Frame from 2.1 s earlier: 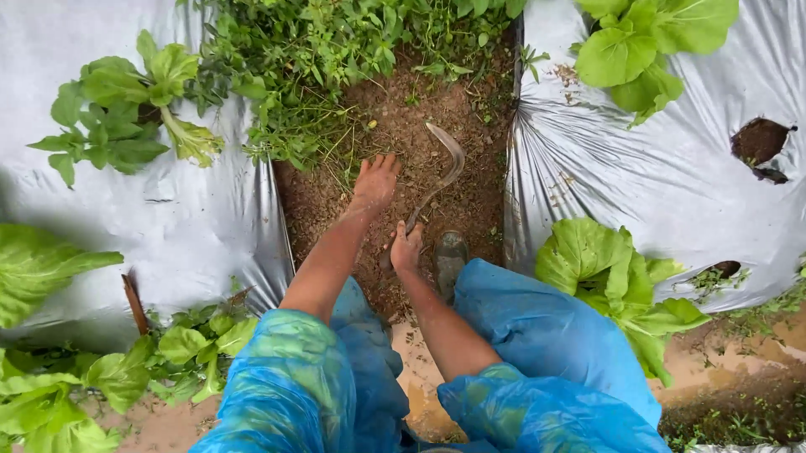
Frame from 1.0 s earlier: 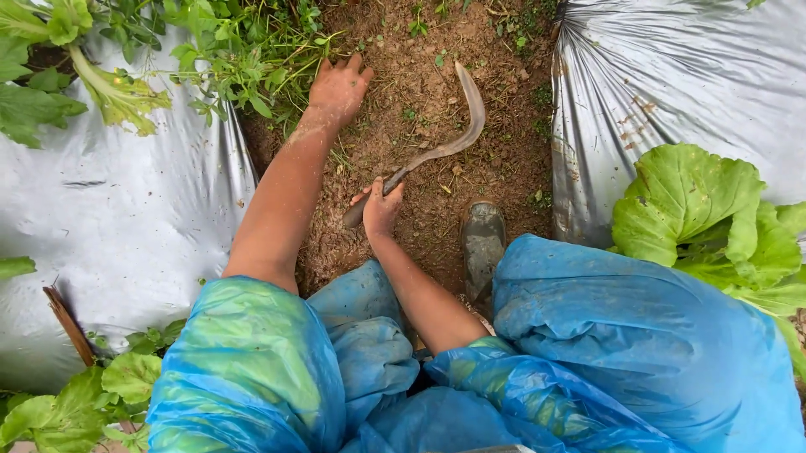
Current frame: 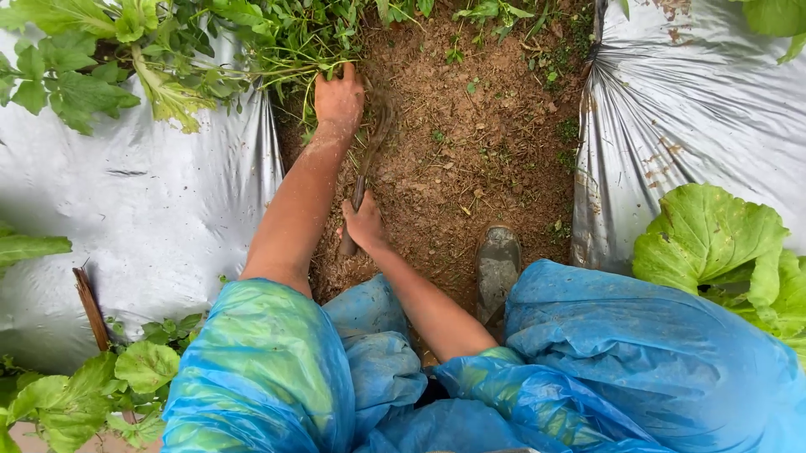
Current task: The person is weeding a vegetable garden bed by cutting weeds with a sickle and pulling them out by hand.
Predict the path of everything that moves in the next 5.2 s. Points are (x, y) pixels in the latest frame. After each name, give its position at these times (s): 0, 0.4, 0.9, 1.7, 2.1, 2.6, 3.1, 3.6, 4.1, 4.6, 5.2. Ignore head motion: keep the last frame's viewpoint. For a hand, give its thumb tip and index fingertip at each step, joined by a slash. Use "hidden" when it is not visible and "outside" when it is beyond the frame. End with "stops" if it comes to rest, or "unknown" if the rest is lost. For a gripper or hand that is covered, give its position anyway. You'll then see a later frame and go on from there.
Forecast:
curved metal sickle: (373, 151) (455, 134) (390, 151) (420, 137) (457, 131) (416, 140) (380, 162) (427, 146) (447, 139) (452, 128) (410, 148)
bunch of thin green weeds: (306, 63) (300, 65) (312, 66) (314, 75) (313, 74) (310, 69) (308, 66) (315, 69) (310, 61) (308, 54) (309, 45)
left hand: (355, 100)/(351, 93) (351, 97)/(341, 100) (360, 117)/(383, 86) (373, 130)/(375, 90) (377, 87)/(367, 83) (350, 107)/(360, 91) (339, 124)/(364, 86) (367, 133)/(369, 125) (353, 129)/(373, 107) (338, 134)/(353, 109) (355, 135)/(369, 88)
right hand: (346, 201)/(354, 201) (395, 161)/(402, 161) (347, 199)/(356, 198) (369, 185)/(380, 180) (395, 160)/(410, 154) (371, 182)/(377, 180) (340, 210)/(347, 211) (374, 186)/(379, 187) (390, 168)/(401, 165) (396, 164)/(406, 156) (358, 191)/(365, 193)

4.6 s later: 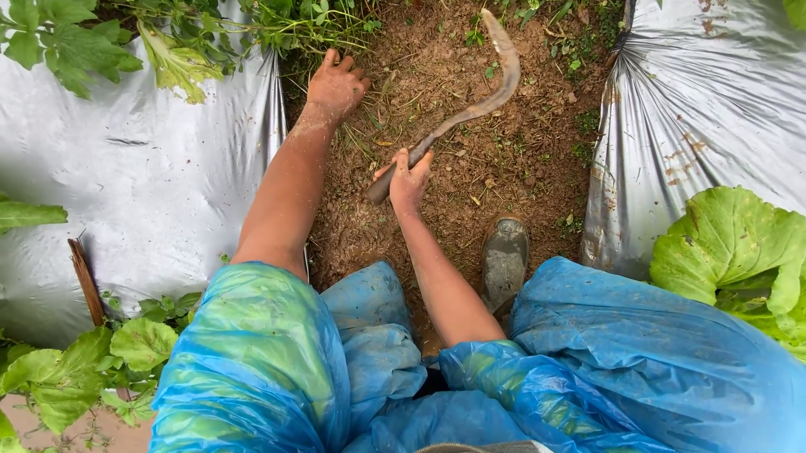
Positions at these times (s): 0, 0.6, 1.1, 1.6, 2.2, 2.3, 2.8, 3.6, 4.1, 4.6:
curved metal sickle: (463, 116) (419, 135) (426, 130) (464, 129) (441, 126) (447, 127) (419, 125) (417, 132) (391, 129) (421, 126)
left hand: (345, 117)/(362, 92) (363, 119)/(379, 70) (375, 97)/(376, 91) (371, 75)/(370, 88) (355, 98)/(355, 91) (350, 109)/(352, 96) (352, 103)/(350, 100) (344, 104)/(348, 96) (348, 89)/(353, 81) (352, 80)/(351, 83)
right hand: (404, 151)/(415, 143) (364, 177)/(370, 179) (372, 175)/(380, 177) (394, 158)/(407, 156) (379, 163)/(390, 162) (377, 164)/(392, 157) (367, 170)/(377, 169) (365, 176)/(370, 179) (348, 188)/(357, 188) (363, 171)/(375, 167)

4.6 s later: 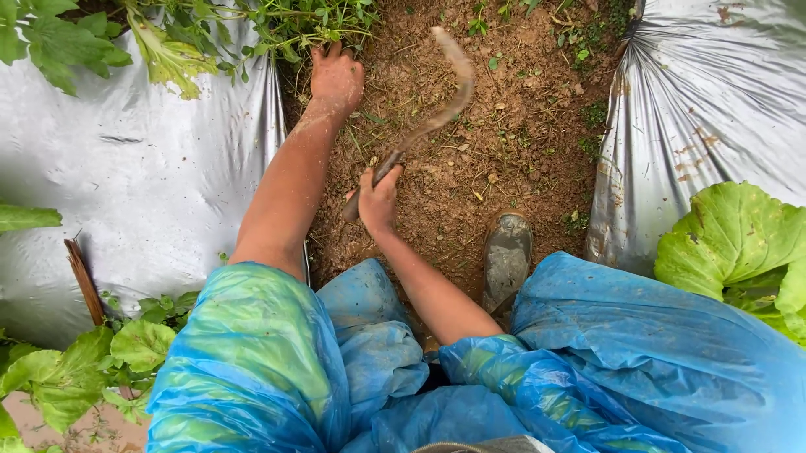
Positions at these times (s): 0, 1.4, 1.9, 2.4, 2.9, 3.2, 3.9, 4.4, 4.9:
curved metal sickle: (426, 126) (427, 104) (392, 94) (480, 83) (429, 71) (442, 68) (394, 71) (404, 87) outside
bunch of thin green weeds: (315, 25) (309, 14) (301, 29) (298, 28) (299, 31) (298, 29) (299, 39) (319, 31) (319, 31)
left hand: (355, 78)/(354, 81) (355, 62)/(359, 14) (353, 58)/(346, 33) (360, 53)/(352, 36) (361, 54)/(352, 37) (360, 57)/(351, 39) (358, 71)/(354, 49) (337, 49)/(380, 5) (379, 70)/(405, 40)
right hand: (367, 173)/(379, 168) (387, 160)/(391, 163) (366, 152)/(374, 148) (403, 118)/(417, 115) (387, 135)/(396, 130) (386, 130)/(392, 126) (378, 132)/(386, 127) (379, 146)/(389, 144) outside

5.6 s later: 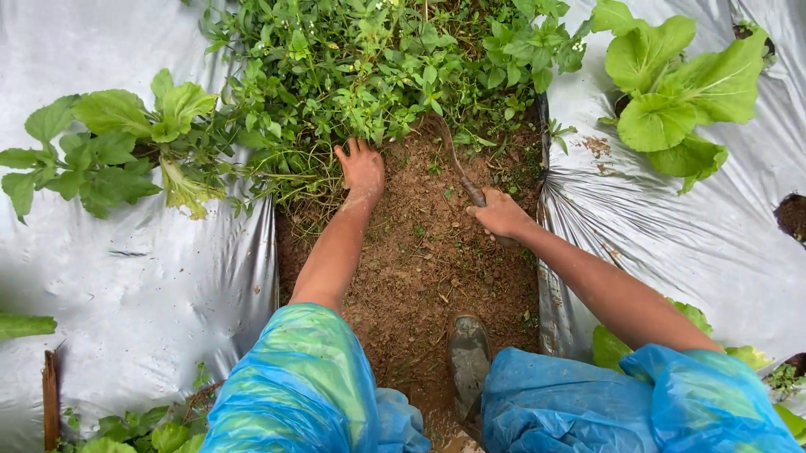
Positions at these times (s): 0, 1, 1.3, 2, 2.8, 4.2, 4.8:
curved metal sickle: (455, 157) (456, 157) (456, 164) (420, 185) (439, 169) (404, 189) (395, 243)
bunch of thin green weeds: (309, 174) (309, 174) (309, 174) (315, 181) (323, 191) (337, 217) (339, 228)
left hand: (375, 164)/(369, 165) (370, 214)/(371, 206) (371, 288)/(380, 278) (349, 235)/(335, 197) (336, 222)/(337, 211) (352, 256)/(347, 213) (354, 262)/(352, 224)
right hand: (470, 212)/(479, 213) (468, 212)/(478, 214) (470, 215)/(480, 214) (424, 240)/(431, 241) (413, 223)/(415, 223) (432, 243)/(436, 239) (421, 290)/(424, 288)

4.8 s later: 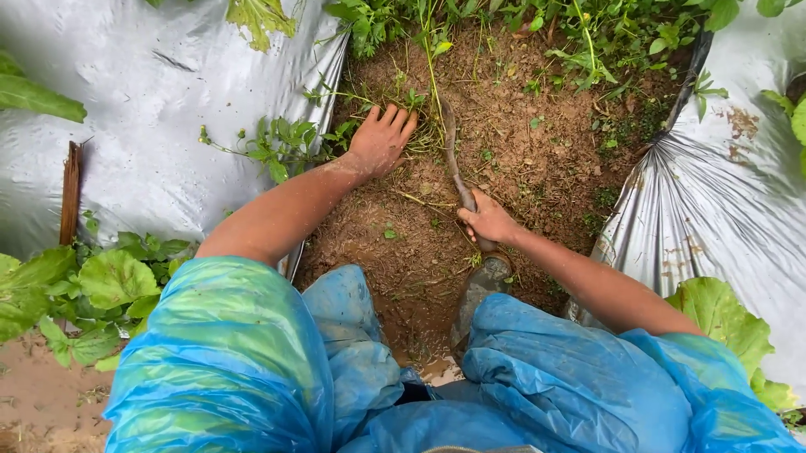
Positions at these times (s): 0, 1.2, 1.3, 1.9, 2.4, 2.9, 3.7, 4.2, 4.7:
curved metal sickle: (451, 151) (444, 161) (458, 133) (450, 135) (444, 182) (450, 175) (494, 165) (499, 101) (487, 137)
bunch of thin green weeds: (397, 113) (394, 142) (396, 146) (398, 166) (401, 165) (407, 146) (411, 145) (400, 156) (399, 155)
left hand: (400, 158)/(412, 113) (399, 189)/(421, 159) (398, 188)/(420, 157) (394, 208)/(423, 184) (398, 196)/(419, 153) (404, 186)/(413, 140) (414, 187)/(428, 142) (407, 212)/(431, 163) (386, 173)/(417, 150)
right hand: (462, 210)/(465, 209) (460, 223)/(465, 219) (462, 199)/(467, 196) (453, 198)/(458, 195) (467, 246)/(476, 229) (452, 224)/(454, 215) (501, 233)/(507, 223) (528, 154)/(532, 148) (515, 191)/(512, 174)

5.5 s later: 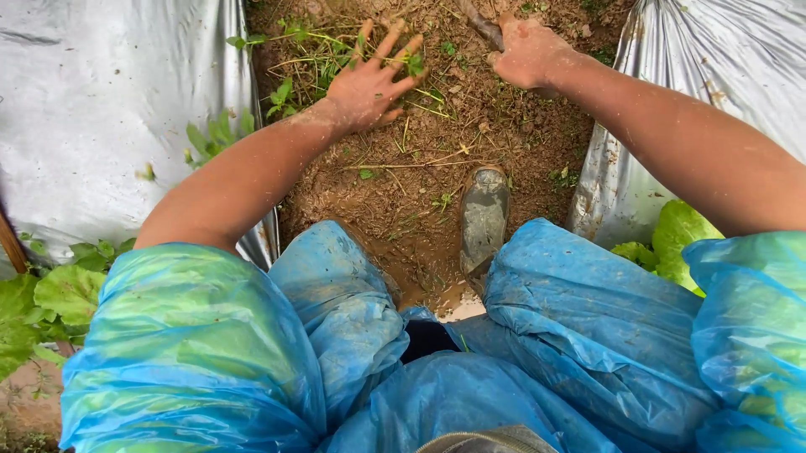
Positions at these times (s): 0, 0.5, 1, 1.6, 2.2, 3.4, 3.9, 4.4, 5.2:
curved metal sickle: (476, 18) (487, 33) (492, 33) (487, 10) (492, 1) stops
bunch of thin green weeds: (338, 60) (353, 79) (340, 68) (322, 47) (299, 38) (317, 59) (323, 60) (324, 52) (283, 74)
leafy weed sprig with a bud: (220, 136) (311, 197) stops
left hand: (406, 119)/(432, 63) (427, 144)/(439, 124) (368, 93)/(415, 80) (369, 95)/(361, 6) (318, 54)/outside (394, 116)/(416, 47) (410, 113)/(427, 35) (405, 61)/(403, 49) (328, 116)/(320, 18)
right hand: (494, 57)/(503, 41) (490, 56)/(502, 24) (491, 46)/(505, 34) (495, 42)/(508, 15) (497, 26)/outside (498, 22)/outside (496, 22)/outside (495, 24)/(507, 5) (496, 27)/outside

